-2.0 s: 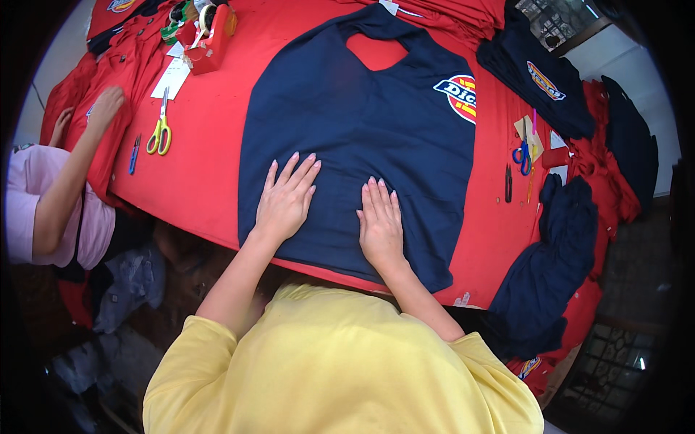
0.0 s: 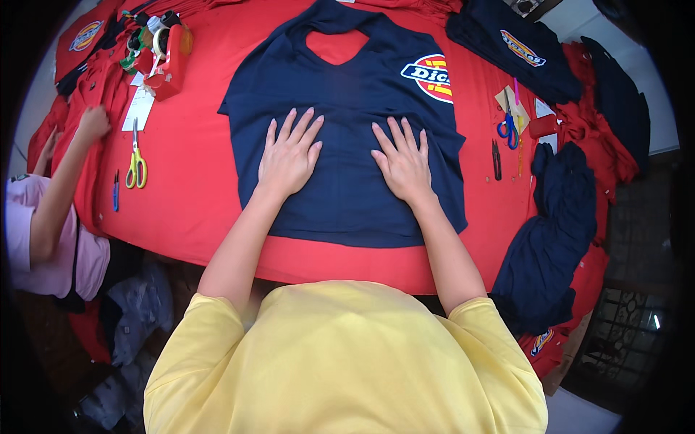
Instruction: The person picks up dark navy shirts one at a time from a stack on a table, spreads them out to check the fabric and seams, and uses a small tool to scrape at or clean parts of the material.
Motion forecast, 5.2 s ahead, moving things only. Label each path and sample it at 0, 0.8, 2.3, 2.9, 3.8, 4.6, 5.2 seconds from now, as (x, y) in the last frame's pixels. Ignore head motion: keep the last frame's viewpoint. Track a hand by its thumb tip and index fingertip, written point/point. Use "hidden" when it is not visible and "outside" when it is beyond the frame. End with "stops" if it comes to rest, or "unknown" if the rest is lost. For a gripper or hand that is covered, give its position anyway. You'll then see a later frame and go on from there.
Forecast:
red squeeze bottle: (543, 126) (543, 126) (481, 126) (364, 202) (372, 218) (493, 141) (543, 128)
left hand: (316, 146)/(319, 119) (337, 210)/(323, 164) (340, 231)/(331, 167) unknown
right hand: (375, 155)/(377, 128) (361, 229)/(382, 184) (494, 123)/(493, 111) (366, 186)/(369, 182) (367, 201)/(371, 198) (501, 146)/(504, 140) (518, 150)/(531, 149)

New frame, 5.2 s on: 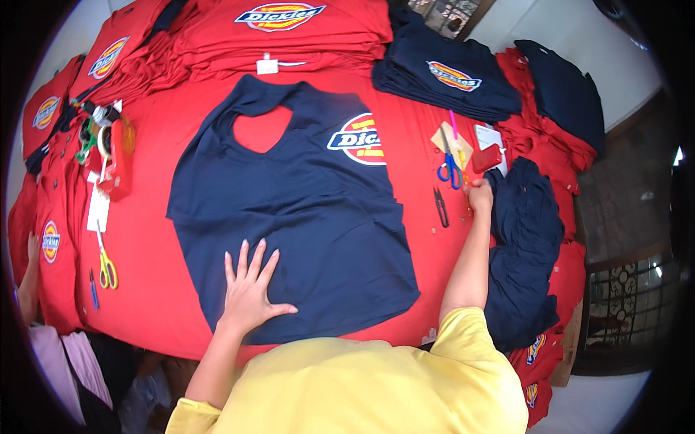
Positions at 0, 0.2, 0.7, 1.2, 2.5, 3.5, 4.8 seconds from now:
small yellow brush: (467, 184) (481, 188) (304, 259) (296, 265) (293, 265) (298, 285) (289, 273)
right hand: (469, 182)/(482, 177) (479, 193)/(480, 192) (322, 270)/(335, 266) (319, 258)/(330, 253) (316, 245)/(324, 239) (315, 264)/(322, 255) (308, 254)/(319, 246)

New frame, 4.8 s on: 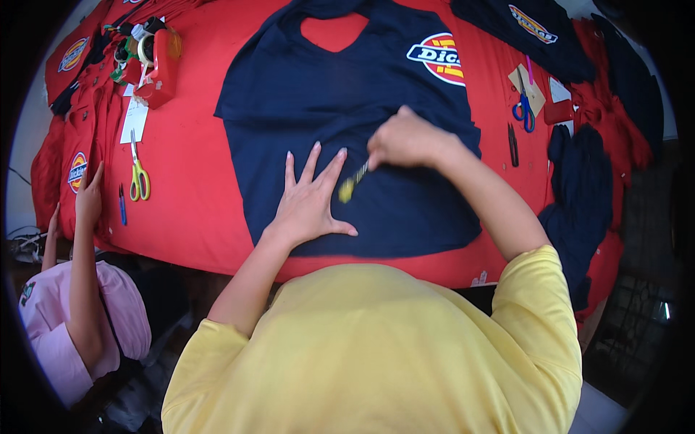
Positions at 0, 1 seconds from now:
small yellow brush: (357, 178) (535, 135)
left hand: (351, 233)/(341, 151) (346, 223)/(349, 205)
right hand: (375, 164)/(386, 159) (533, 146)/(534, 131)

